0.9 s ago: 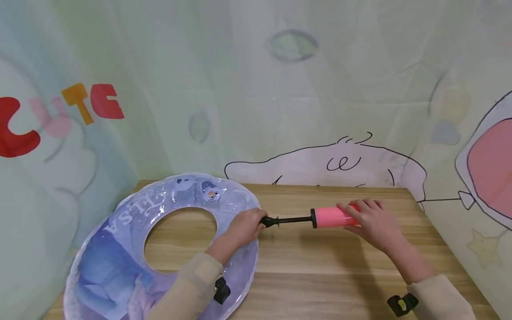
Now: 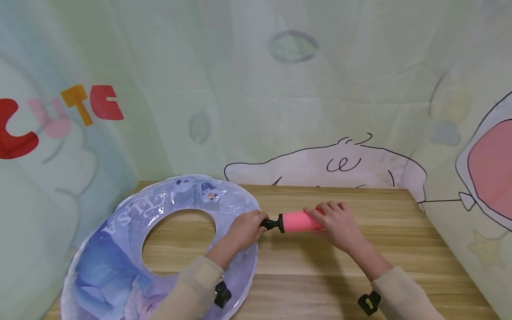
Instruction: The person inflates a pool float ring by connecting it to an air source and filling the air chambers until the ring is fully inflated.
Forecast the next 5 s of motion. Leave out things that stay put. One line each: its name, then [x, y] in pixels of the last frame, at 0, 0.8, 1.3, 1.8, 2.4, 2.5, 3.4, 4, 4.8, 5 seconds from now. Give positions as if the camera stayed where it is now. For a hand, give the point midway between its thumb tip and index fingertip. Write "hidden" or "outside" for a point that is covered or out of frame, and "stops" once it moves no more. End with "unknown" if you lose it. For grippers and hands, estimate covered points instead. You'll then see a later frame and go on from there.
pink hand air pump: [296, 222] [322, 222] [337, 215] [307, 221] [296, 222] [298, 221] [335, 220] [315, 217] [296, 223] [300, 222]
right hand: [298, 220] [330, 221] [343, 215] [313, 219] [300, 220] [303, 220] [346, 218] [322, 215] [299, 220] [303, 221]

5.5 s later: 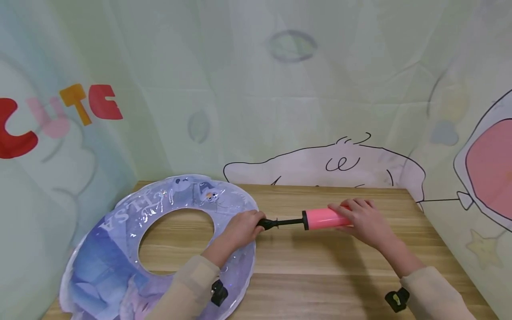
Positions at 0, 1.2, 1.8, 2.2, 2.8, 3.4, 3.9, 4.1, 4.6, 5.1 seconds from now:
pink hand air pump: [315, 220] [306, 219] [293, 220] [304, 219] [329, 215] [316, 219] [294, 220] [292, 220] [302, 219] [321, 216]
right hand: [322, 218] [310, 218] [296, 218] [309, 217] [339, 214] [324, 217] [297, 218] [293, 218] [306, 217] [329, 215]

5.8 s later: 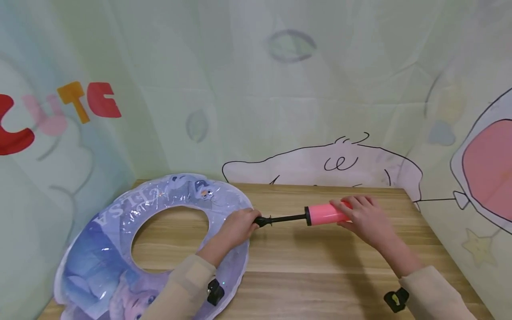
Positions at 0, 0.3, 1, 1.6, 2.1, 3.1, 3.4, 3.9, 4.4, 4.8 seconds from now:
pink hand air pump: [317, 215] [302, 217] [292, 221] [312, 218] [331, 214] [289, 219] [290, 218] [307, 217] [328, 213] [321, 216]
right hand: [324, 214] [306, 215] [294, 219] [319, 217] [340, 213] [290, 217] [293, 218] [313, 216] [338, 211] [331, 215]

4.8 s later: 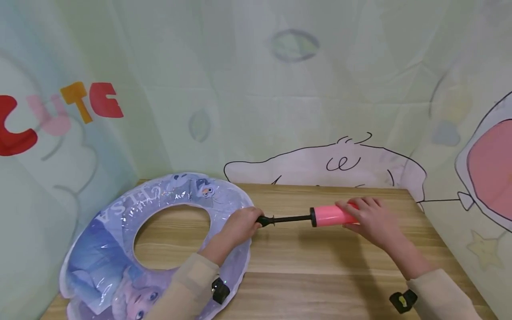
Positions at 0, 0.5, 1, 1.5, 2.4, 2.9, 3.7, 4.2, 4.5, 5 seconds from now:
pink hand air pump: [322, 216] [297, 216] [291, 220] [307, 218] [320, 217] [296, 217] [299, 217] [316, 215] [328, 212] [317, 215]
right hand: [332, 215] [300, 215] [293, 219] [313, 217] [329, 215] [299, 215] [303, 216] [324, 213] [338, 210] [324, 213]

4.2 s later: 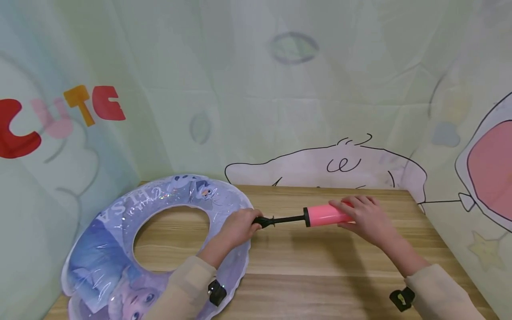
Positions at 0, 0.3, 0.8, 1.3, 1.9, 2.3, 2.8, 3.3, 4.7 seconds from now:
pink hand air pump: [316, 216] [328, 213] [316, 216] [294, 217] [295, 218] [306, 216] [324, 214] [328, 216] [300, 218]
right hand: [324, 214] [338, 211] [323, 214] [297, 215] [297, 216] [311, 215] [334, 212] [336, 214] [304, 217]

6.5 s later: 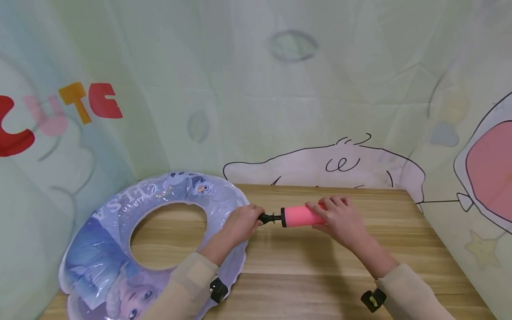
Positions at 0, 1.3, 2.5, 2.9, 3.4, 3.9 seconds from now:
pink hand air pump: [297, 216] [323, 214] [296, 215] [292, 217] [305, 217] [324, 216]
right hand: [300, 216] [333, 213] [299, 214] [295, 215] [310, 216] [333, 215]

